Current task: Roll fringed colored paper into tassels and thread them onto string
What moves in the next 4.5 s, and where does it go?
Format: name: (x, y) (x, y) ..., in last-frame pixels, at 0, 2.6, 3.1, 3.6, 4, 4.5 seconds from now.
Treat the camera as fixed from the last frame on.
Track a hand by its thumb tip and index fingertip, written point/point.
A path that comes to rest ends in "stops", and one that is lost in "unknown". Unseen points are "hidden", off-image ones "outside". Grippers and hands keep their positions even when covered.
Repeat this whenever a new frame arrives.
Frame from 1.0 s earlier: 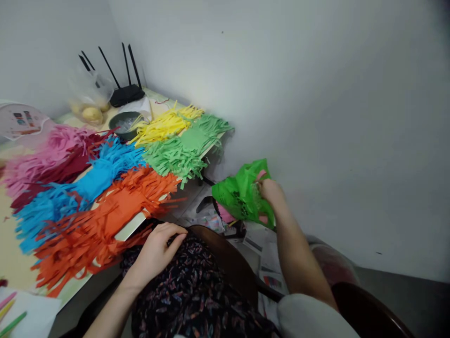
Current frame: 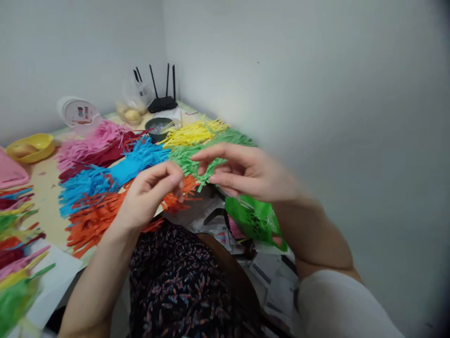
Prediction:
thin pink string: (181, 192) (98, 230) (140, 207) (140, 204) (142, 202) (142, 195)
left hand: (197, 177)/(193, 186) (99, 222)/(106, 224) (132, 205)/(138, 208) (136, 207)/(140, 209) (136, 207)/(140, 209) (138, 194)/(142, 197)
right hand: (207, 176)/(187, 159) (89, 220)/(103, 224) unknown

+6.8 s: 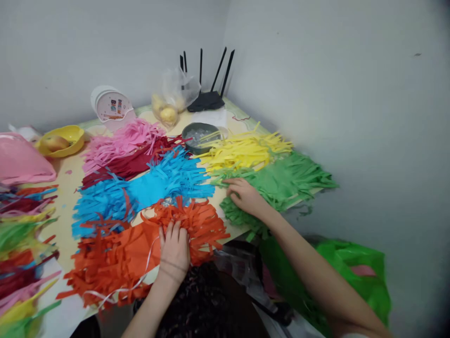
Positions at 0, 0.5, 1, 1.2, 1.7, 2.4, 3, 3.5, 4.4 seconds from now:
thin pink string: (147, 265) (147, 269) (148, 270) (147, 271) (145, 271) (150, 253) (178, 242) (157, 254) (157, 252)
orange fringed paper stack: (146, 249) (147, 251) (148, 251) (148, 251) (145, 249) (152, 240) (152, 240) (143, 238) (141, 244)
left hand: (183, 236)/(186, 236) (183, 240)/(189, 237) (184, 239)/(189, 238) (183, 240)/(188, 239) (190, 247)/(196, 244) (201, 245)/(204, 251) (177, 250)/(175, 244) (202, 226)/(195, 210) (181, 215)/(183, 212)
right hand: (233, 193)/(228, 197) (186, 197)/(181, 178) (167, 167)/(154, 165) (161, 168)/(152, 163) (213, 181)/(208, 173) (242, 192)/(235, 182) (236, 220)/(229, 209) (248, 224)/(240, 216) (275, 169)/(267, 162)

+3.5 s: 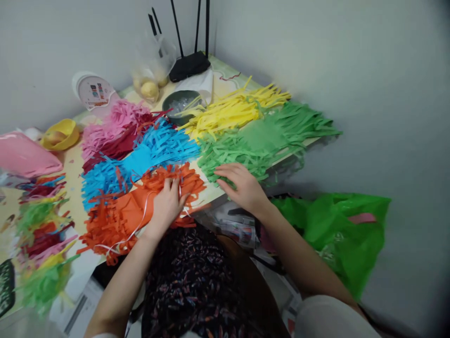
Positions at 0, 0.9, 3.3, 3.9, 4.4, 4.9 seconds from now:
thin pink string: (143, 216) (143, 214) (155, 183) (136, 215) stops
orange fringed paper stack: (137, 208) (132, 211) (125, 215) stops
green fringed paper stack: (264, 139) (262, 137) (244, 151) (252, 148) (252, 153) (252, 152)
blue fringed paper stack: (139, 161) (139, 161) (128, 166) (131, 170) stops
yellow fringed paper stack: (234, 111) (234, 111) (226, 108) (225, 116) stops
left hand: (185, 191)/(179, 179) (162, 183)/(165, 181) (152, 150)/(145, 143) (224, 159)/(229, 146) (231, 169)/(236, 158) (226, 167)/(230, 156)
right hand: (218, 181)/(212, 175) (250, 125)/(245, 120) (213, 120)/(210, 104) (237, 144)/(229, 146) (225, 136)/(224, 138) (221, 132)/(220, 132)

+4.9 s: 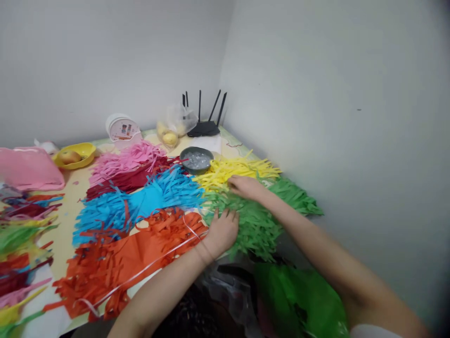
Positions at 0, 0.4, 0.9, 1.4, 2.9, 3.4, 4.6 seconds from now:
thin pink string: (151, 264) (151, 264) (190, 237) (176, 250) (69, 325) (61, 323) (71, 312)
left hand: (234, 222)/(238, 211) (221, 215)/(221, 205) (186, 211)/(188, 213) (171, 251)/(173, 248) (78, 298)/(87, 303) (91, 291)/(102, 296) (100, 286)/(109, 295)
right hand: (232, 188)/(230, 187) (239, 175)/(237, 174) (251, 156)/(253, 141) (208, 228)/(209, 230) unknown

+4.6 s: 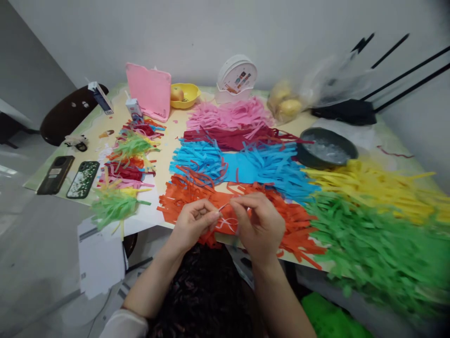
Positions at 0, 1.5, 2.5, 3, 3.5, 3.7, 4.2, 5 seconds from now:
thin pink string: (225, 219) (176, 234) (186, 236) (208, 189) (196, 230) (207, 219) (202, 218) (209, 212)
bunch of multicolored paper tassels: (121, 190) (113, 191) (115, 178) (103, 187) (87, 165) (168, 176) (220, 176) (215, 177)
left hand: (222, 210)/(216, 220) (138, 193)/(146, 179) (137, 168)/(140, 163) (98, 168)/(99, 165) (58, 131)/(59, 131) (171, 145)/(169, 142) (233, 157)/(230, 156) (229, 162)/(225, 166)
right hand: (232, 204)/(229, 207) (195, 216)/(194, 220) (188, 205)/(187, 211) (140, 167)/(143, 160) (146, 159)/(147, 155) (208, 152)/(203, 151) (241, 170)/(238, 175) (237, 171)/(236, 177)

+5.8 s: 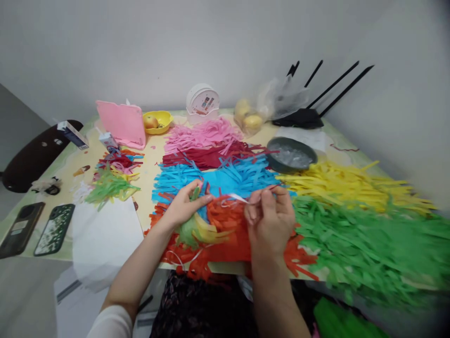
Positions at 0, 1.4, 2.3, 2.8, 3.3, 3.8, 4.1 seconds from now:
thin pink string: (229, 200) (216, 222) (229, 215) (209, 212) (208, 249) (207, 232) (207, 236)
bunch of multicolored paper tassels: (202, 218) (202, 235) (203, 230) (200, 233) (186, 218) (193, 227) (194, 229)
left hand: (214, 195)/(210, 194) (210, 217)/(217, 216) (208, 219)/(218, 215) (209, 212)/(212, 213) (185, 203)/(188, 198) (200, 208)/(195, 202) (202, 209)/(197, 204)
right hand: (258, 190)/(263, 195) (216, 215)/(213, 205) (249, 199)/(248, 200) (211, 211)/(207, 210) (220, 204)/(215, 205) (218, 216)/(216, 218) (217, 217)/(215, 221)

